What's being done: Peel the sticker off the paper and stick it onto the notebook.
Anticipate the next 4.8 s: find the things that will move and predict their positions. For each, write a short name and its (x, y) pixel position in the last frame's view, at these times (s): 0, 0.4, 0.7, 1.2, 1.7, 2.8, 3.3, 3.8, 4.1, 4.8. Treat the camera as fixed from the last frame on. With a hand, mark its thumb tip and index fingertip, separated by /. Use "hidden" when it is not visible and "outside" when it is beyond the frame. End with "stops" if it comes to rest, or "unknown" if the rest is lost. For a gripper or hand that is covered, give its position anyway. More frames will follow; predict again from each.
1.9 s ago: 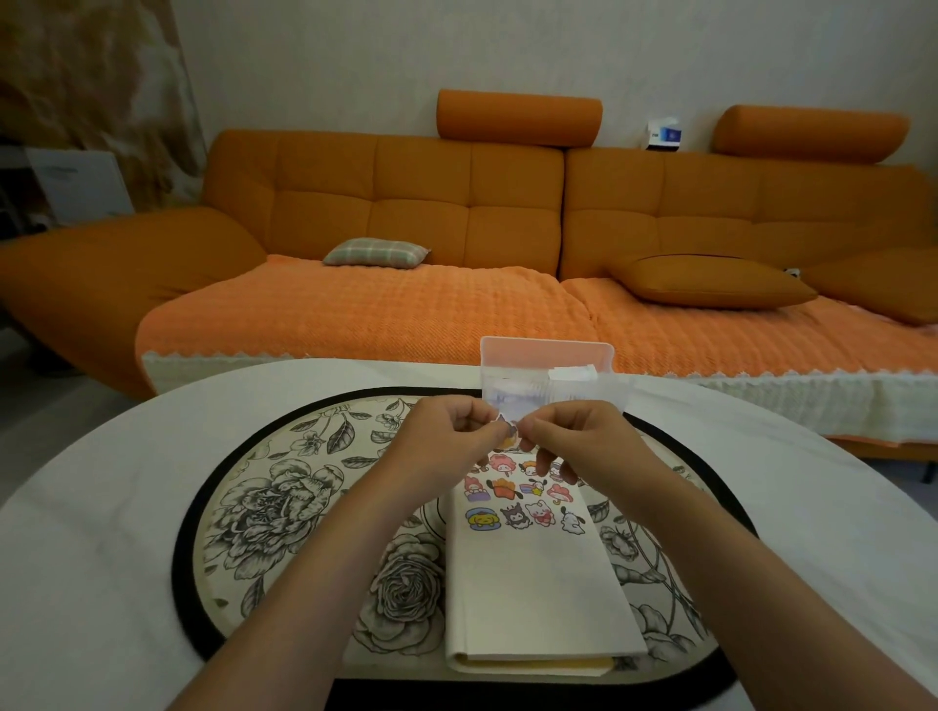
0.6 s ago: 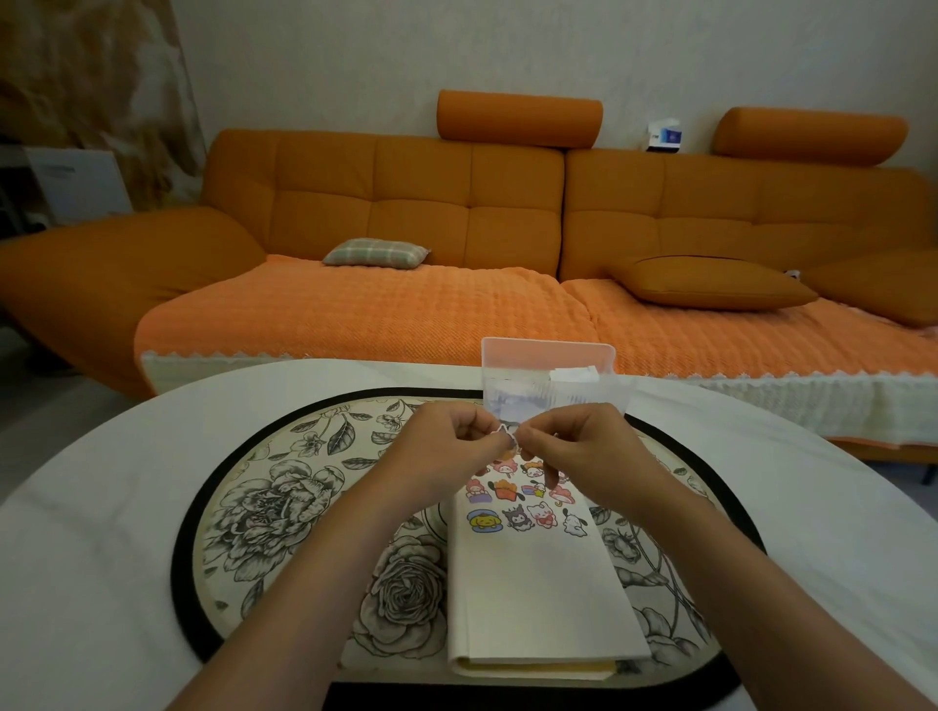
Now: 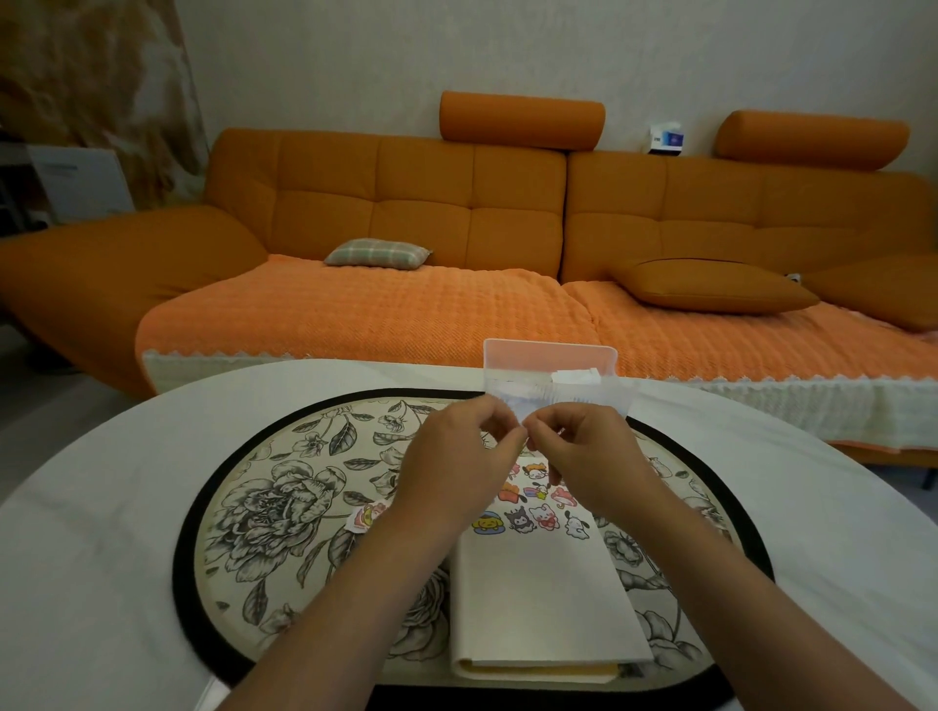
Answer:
orange and purple cartoon sticker: (523, 430) (520, 429) (520, 427) (513, 417) (510, 424) (453, 424) (464, 461) (483, 469) (496, 453) (499, 484)
white sticker backing paper: hidden hidden hidden (516, 417) (516, 423) (524, 370) hidden hidden hidden hidden
left hand: (523, 425)/(516, 428) (516, 422)/(521, 439) (512, 422)/(519, 441) (510, 418)/(515, 439) (503, 419)/(513, 434) (446, 423)/(449, 437) (455, 451)/(459, 474) (472, 450)/(484, 482) (477, 436)/(485, 451) (486, 479)/(478, 495)
right hand: (535, 420)/(524, 439) (523, 417)/(511, 429) (526, 419)/(515, 434) (521, 418)/(513, 429) (521, 415)/(512, 432) (520, 352)/(517, 346) (467, 485)/(465, 458) (489, 465)/(488, 465) (504, 460)/(501, 475) (497, 472)/(503, 488)

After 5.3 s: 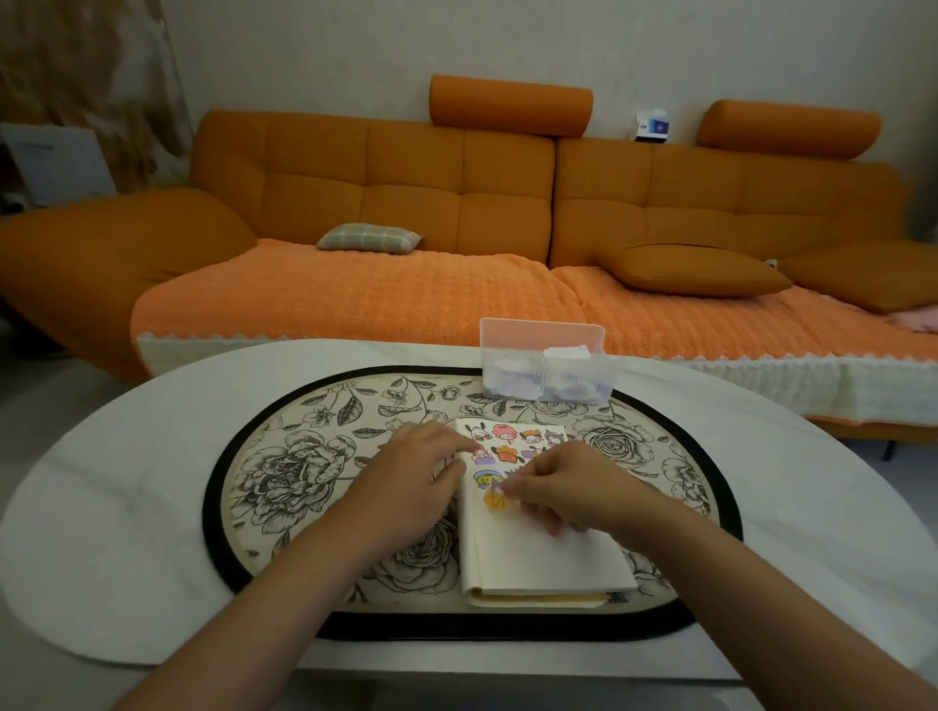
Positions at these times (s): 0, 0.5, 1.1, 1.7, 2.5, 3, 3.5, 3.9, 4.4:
orange and purple cartoon sticker: (497, 497) (490, 510) (490, 517) (490, 516) (488, 520) (489, 517) stops
purple and pink cartoon sticker: hidden hidden hidden hidden hidden (390, 478) (382, 481) (406, 450) (437, 440)
left hand: (462, 453)/(483, 435) (474, 470)/(489, 459) (484, 505)/(490, 457) (491, 550)/(494, 527) (477, 536)/(484, 505) (378, 466)/(387, 436) (379, 479)/(389, 461) (380, 454)/(387, 444) (440, 434)/(443, 426)
right hand: (498, 483)/(517, 507) (486, 496)/(511, 519) (488, 506)/(489, 480) (513, 540)/(493, 503) (510, 541)/(489, 507) (419, 456)/(409, 440) (388, 470)/(401, 473) (416, 429)/(416, 434) (446, 437)/(445, 423)

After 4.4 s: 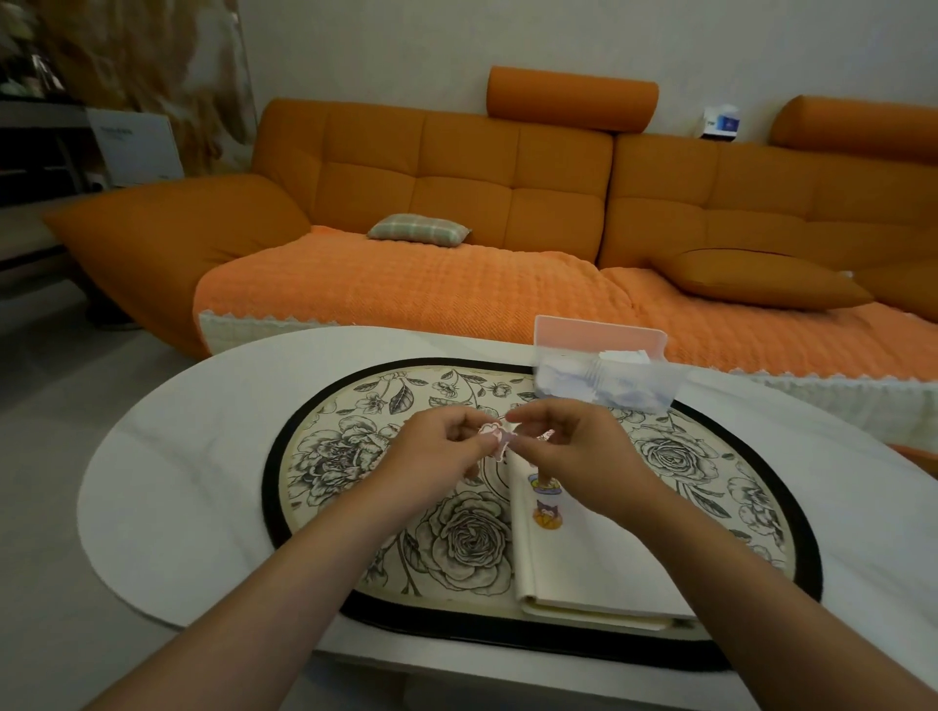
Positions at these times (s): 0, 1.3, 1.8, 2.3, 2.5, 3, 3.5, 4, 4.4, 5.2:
purple and pink cartoon sticker: (497, 437) (545, 423) (540, 421) (542, 417) (541, 419) (542, 418) (546, 421) (549, 418) (561, 415) (561, 413)
left hand: (498, 431)/(501, 422) (547, 417)/(546, 437) (543, 420)/(539, 439) (543, 412)/(543, 432) (544, 414)/(543, 435) (551, 417)/(540, 437) (552, 424)/(540, 443) (556, 415)/(545, 422) (560, 410)/(558, 418) (551, 410)/(555, 428)
right hand: (506, 435)/(504, 420) (557, 420)/(552, 429) (549, 423)/(556, 431) (557, 409)/(548, 425) (554, 408)/(544, 430) (560, 412)/(555, 431) (562, 424)/(556, 437) (567, 412)/(556, 431) (568, 405)/(556, 417) (568, 409)/(557, 423)

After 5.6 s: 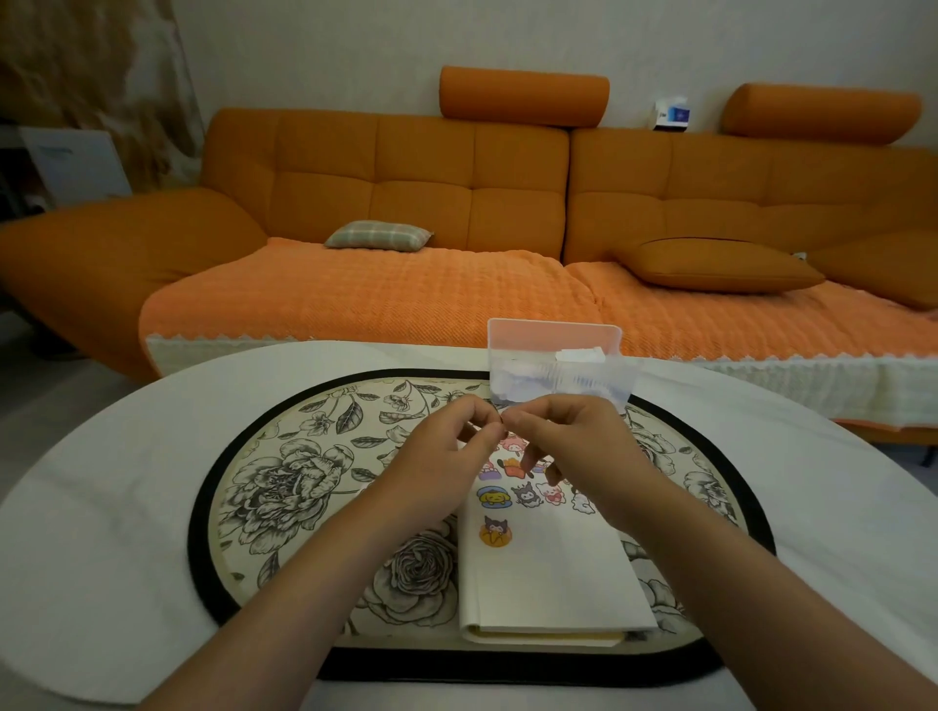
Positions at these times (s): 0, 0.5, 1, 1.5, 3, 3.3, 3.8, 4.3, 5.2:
purple and pink cartoon sticker: (500, 418) (494, 408) (453, 404) (429, 392) (494, 435) (505, 453) (533, 508) (526, 527) (529, 538)
white sticker backing paper: (503, 418) (501, 408) (496, 388) (520, 358) hidden hidden hidden hidden hidden
left hand: (501, 423)/(504, 437) (483, 399)/(505, 414) (444, 400)/(446, 412) (417, 397)/(423, 412) (486, 439)/(481, 457) (496, 453)/(486, 470) (492, 486)/(497, 458) (515, 499)/(508, 472) (532, 571)/(539, 516)
right hand: (508, 413)/(503, 423) (505, 397)/(502, 414) (513, 375)/(508, 385) (513, 337)/(517, 321) (503, 432)/(505, 439) (511, 444)/(518, 454) (532, 499)/(551, 519) (524, 513)/(544, 533) (555, 560)/(541, 530)

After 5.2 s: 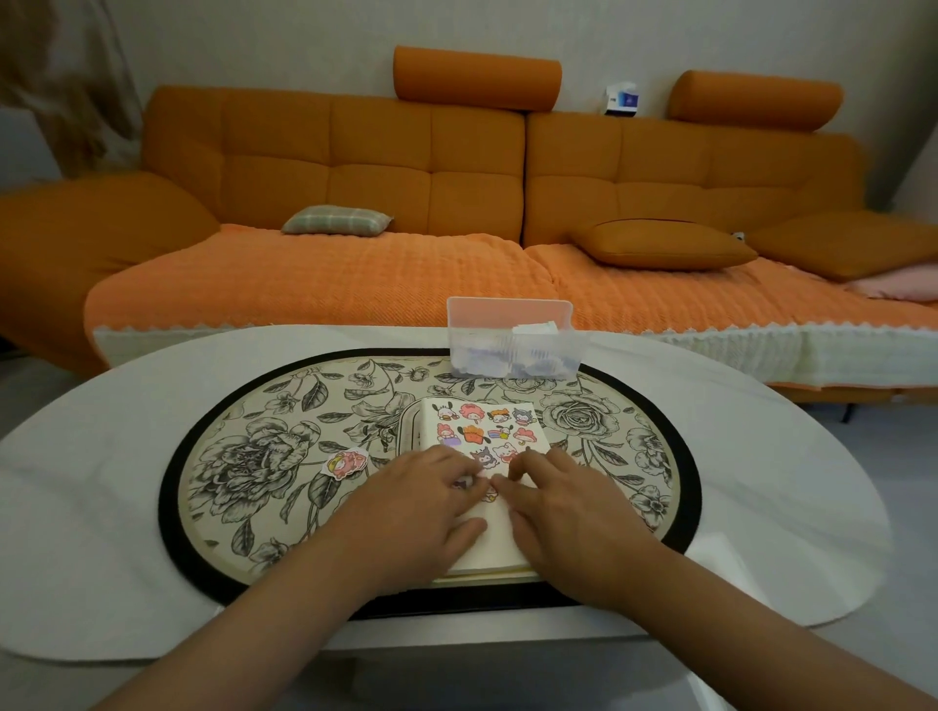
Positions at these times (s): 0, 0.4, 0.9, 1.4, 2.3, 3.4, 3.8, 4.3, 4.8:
pink cartoon sticker: (344, 465) (344, 465) (344, 465) (344, 465) (339, 465) (347, 455) (385, 436) (416, 404) (453, 394)
left hand: (488, 515)/(496, 471) (479, 522)/(488, 502) (496, 527)/(494, 472) (473, 505)/(485, 471) (344, 460)/(351, 444) (328, 443)/(344, 441) (375, 434)/(375, 421) (413, 398)/(413, 396) (451, 386)/(454, 390)
right hand: (509, 506)/(498, 484) (512, 509)/(495, 471) (516, 515)/(494, 470) (508, 506)/(488, 464) (328, 461)/(338, 447) (365, 459)/(361, 460) (394, 427)/(374, 408) (428, 398)/(426, 399) (464, 386)/(460, 386)

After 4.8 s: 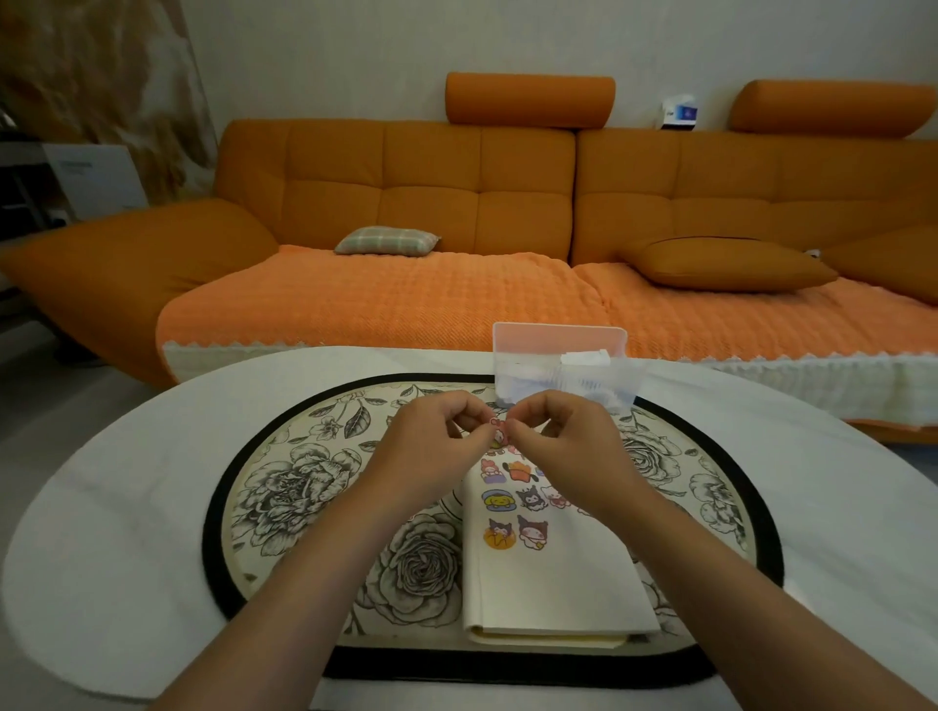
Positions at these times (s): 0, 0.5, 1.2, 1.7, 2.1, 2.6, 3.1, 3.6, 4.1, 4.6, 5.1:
pink cartoon sticker: (498, 432) (510, 436) (500, 456) (505, 450) (516, 454) (524, 448) (527, 430) (528, 431) (521, 423) (525, 410) (491, 390)
white sticker backing paper: hidden hidden hidden hidden hidden hidden hidden hidden (524, 422) (534, 412) (523, 389)
left hand: (496, 424)/(499, 428) (511, 435)/(509, 445) (495, 448)/(500, 459) (504, 445)/(509, 458) (517, 451)/(517, 468) (524, 440)/(525, 458) (527, 425)/(513, 413) (523, 424)/(527, 437) (516, 408)/(525, 429) (514, 406)/(534, 412) (487, 391)/(491, 402)
right hand: (510, 424)/(506, 424) (511, 434)/(508, 438) (503, 460)/(503, 466) (514, 447)/(507, 462) (524, 448)/(519, 467) (530, 442)/(517, 456) (542, 421)/(530, 445) (532, 421)/(520, 428) (531, 411)/(516, 425) (542, 402)/(528, 412) (537, 375)/(531, 389)

